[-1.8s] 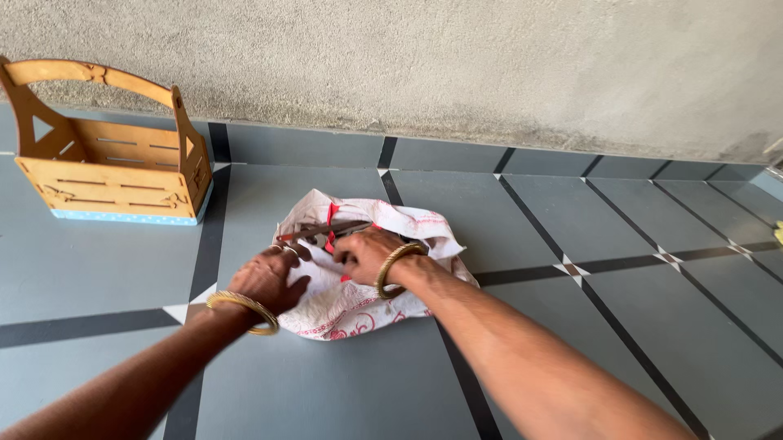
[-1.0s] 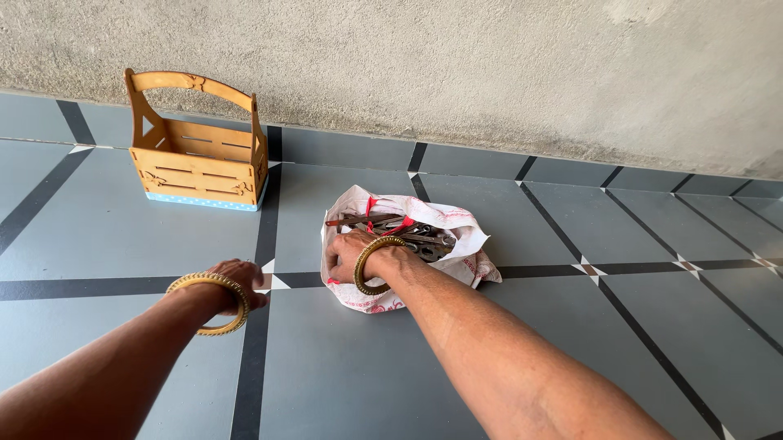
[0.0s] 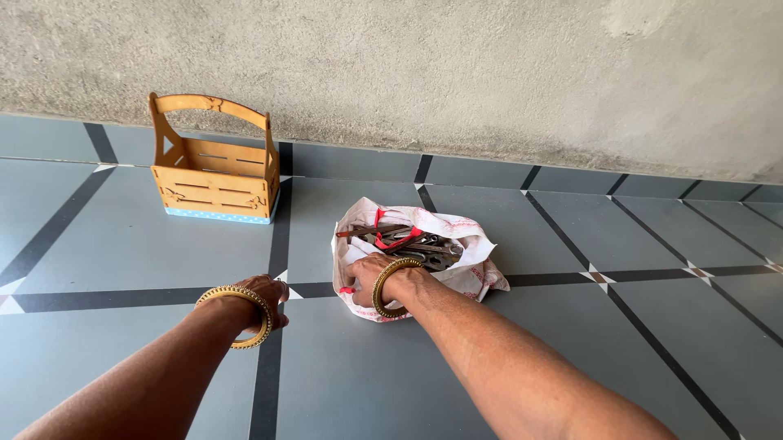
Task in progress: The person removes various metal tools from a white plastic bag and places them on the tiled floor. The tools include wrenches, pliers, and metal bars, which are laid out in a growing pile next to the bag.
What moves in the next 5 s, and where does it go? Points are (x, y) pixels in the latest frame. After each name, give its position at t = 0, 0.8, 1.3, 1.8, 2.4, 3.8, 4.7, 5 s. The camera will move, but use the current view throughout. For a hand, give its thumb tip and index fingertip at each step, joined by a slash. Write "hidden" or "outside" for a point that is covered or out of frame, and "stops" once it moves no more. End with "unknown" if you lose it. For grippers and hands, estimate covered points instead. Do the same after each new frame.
white plastic bag with red handles: (414, 259) (416, 258) (408, 260) (398, 263) (370, 266) (344, 277) (339, 271) (336, 266)
hacksaw blade with orange end: (374, 231) (374, 231) (374, 231) (374, 231) (374, 231) (307, 230) (285, 217) (211, 226)
left hand: (284, 321)/(281, 300) (312, 303)/(308, 268) (357, 253)/(325, 245) (357, 250)/(338, 272) (315, 249)/(305, 262) (294, 238)/(296, 226) (280, 222)/(275, 223) (201, 232)/(196, 237)
right hand: (359, 299)/(349, 286) (353, 280)/(346, 261) (381, 300)/(377, 258) (392, 315)/(372, 267) (346, 319)/(334, 269) (325, 231)/(319, 225) (306, 221)/(301, 217) (298, 222)/(293, 206)

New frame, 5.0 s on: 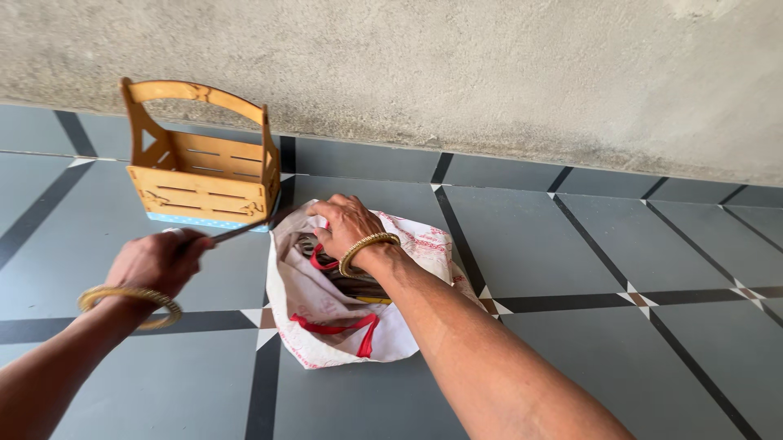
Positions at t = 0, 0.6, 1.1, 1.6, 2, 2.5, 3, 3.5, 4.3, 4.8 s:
white plastic bag with red handles: (361, 284) (367, 275) (367, 274) (370, 274) (371, 272) (359, 277) (357, 285) (358, 275) (365, 280) (366, 265)
hacksaw blade with orange end: (220, 237) (162, 313) (205, 340) (202, 332) stops
left hand: (209, 243)/(204, 247) (143, 323)/(160, 331) (196, 350)/(183, 362) (266, 292)/(267, 279) (313, 280)/(326, 256) (306, 310)/(305, 273) (318, 270)/(312, 244) (314, 258)/(310, 224) (291, 277)/(296, 255) (295, 276)/(303, 256)
right hand: (318, 232)/(313, 213) (259, 281)/(258, 267) (274, 306)/(272, 297) (350, 276)/(332, 273) (363, 274)/(346, 254) (344, 266)/(341, 256) (368, 177)/(379, 172) (343, 228)/(337, 222) (375, 292)/(360, 267) (375, 279)/(371, 267)

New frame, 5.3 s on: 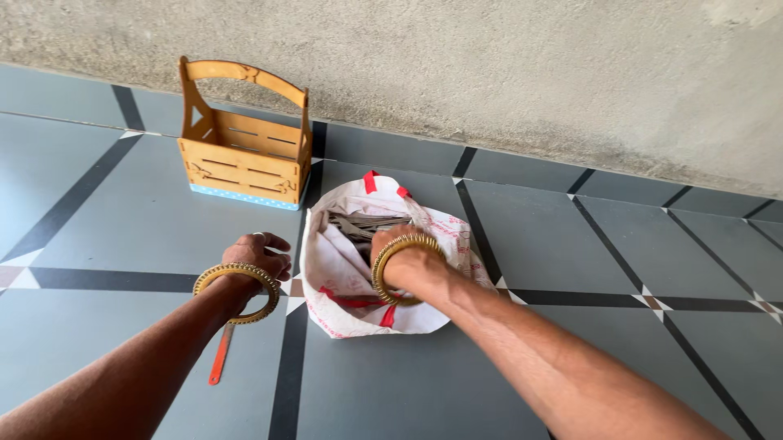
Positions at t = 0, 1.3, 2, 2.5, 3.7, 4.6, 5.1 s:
dark offset ring spanner: (389, 251) (255, 311) (229, 314) (242, 312) stops
wide flat multi-size wrench: (381, 239) (381, 239) (381, 239) (381, 239) (381, 239) (354, 233) (253, 275)
left hand: (288, 259)/(289, 249) (266, 293)/(253, 309) (240, 307)/(222, 311) (262, 284)/(249, 273) (347, 292)/(343, 277) (318, 268)/(319, 261) (230, 248)/(239, 278)
right hand: (383, 256)/(390, 255) (260, 313)/(259, 315) (268, 317)/(258, 314) (297, 256)/(291, 253) (389, 277)/(393, 248) (353, 251)/(355, 256) (243, 302)/(271, 284)

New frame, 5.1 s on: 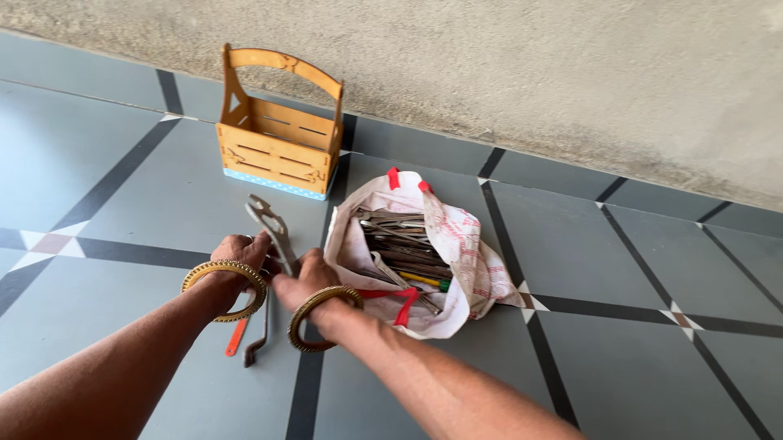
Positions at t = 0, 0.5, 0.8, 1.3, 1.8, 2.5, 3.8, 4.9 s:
wide flat multi-size wrench: (288, 257) (263, 287) (261, 291) (262, 286) stops
steel combination wrench: hidden hidden hidden hidden hidden (395, 284) (303, 287) (292, 293)
left hand: (266, 230)/(272, 260) (269, 281)/(256, 291) (271, 290)/(250, 302) (297, 267)/(272, 239) (352, 285)/(386, 250) (362, 304)/(376, 274) (258, 331)/(284, 306) (366, 285)/(391, 255)
right hand: (278, 281)/(302, 267) (243, 323)/(292, 287) (272, 318)/(283, 295) (332, 261)/(339, 251) (419, 262)/(410, 257) (410, 298)/(406, 283) (303, 302)/(304, 277) (385, 311)/(378, 308)

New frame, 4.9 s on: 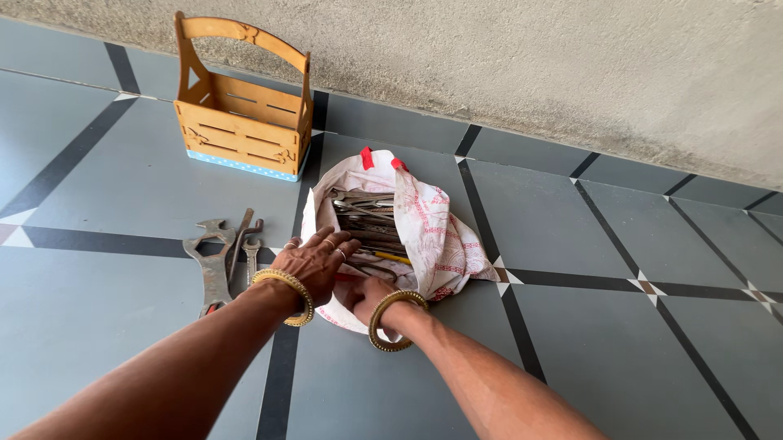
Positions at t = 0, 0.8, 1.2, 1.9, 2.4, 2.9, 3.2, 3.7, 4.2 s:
thin metal pincer pliers: (367, 269) (367, 269) (341, 261) (267, 253) (231, 286) (238, 278) stops
left hand: (331, 273)/(358, 240) (310, 298)/(332, 276) (315, 300)/(328, 276) (240, 266)/(250, 256) (241, 282)/(237, 265) (294, 255)/(297, 234) (347, 273)/(369, 240) (343, 284)/(352, 252) (347, 279)/(343, 246)
right hand: (354, 300)/(348, 296) (370, 289)/(377, 257) (353, 288)/(360, 280) (268, 260)/(270, 261) (257, 297)/(239, 275) (333, 238)/(323, 228) (392, 252)/(387, 246) (400, 263)/(399, 231) (357, 257)/(348, 229)

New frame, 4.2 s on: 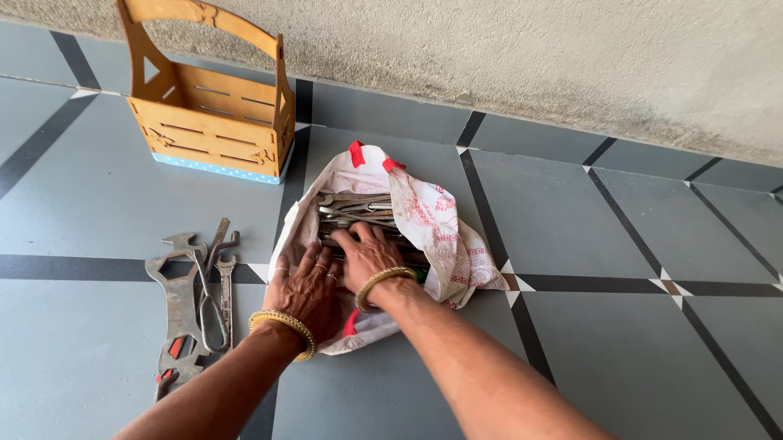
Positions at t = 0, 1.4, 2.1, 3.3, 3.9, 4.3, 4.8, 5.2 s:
long pointed metal bar: hidden hidden (376, 239) (180, 309) (123, 343) (141, 343) (125, 344) (118, 343)
left hand: (339, 297)/(334, 257) (325, 294)/(323, 240) (318, 281)/(319, 238) (208, 259)/(208, 275) (153, 281)/(138, 304) (164, 297)/(140, 289) (189, 290)/(150, 248) (173, 312)/(149, 259)
right hand: (350, 269)/(339, 237) (364, 248)/(358, 232) (371, 232)/(351, 224) (165, 169)/(188, 176) (185, 282)/(197, 276) (191, 296)/(197, 288) (231, 261)/(235, 255) (252, 270)/(257, 265)

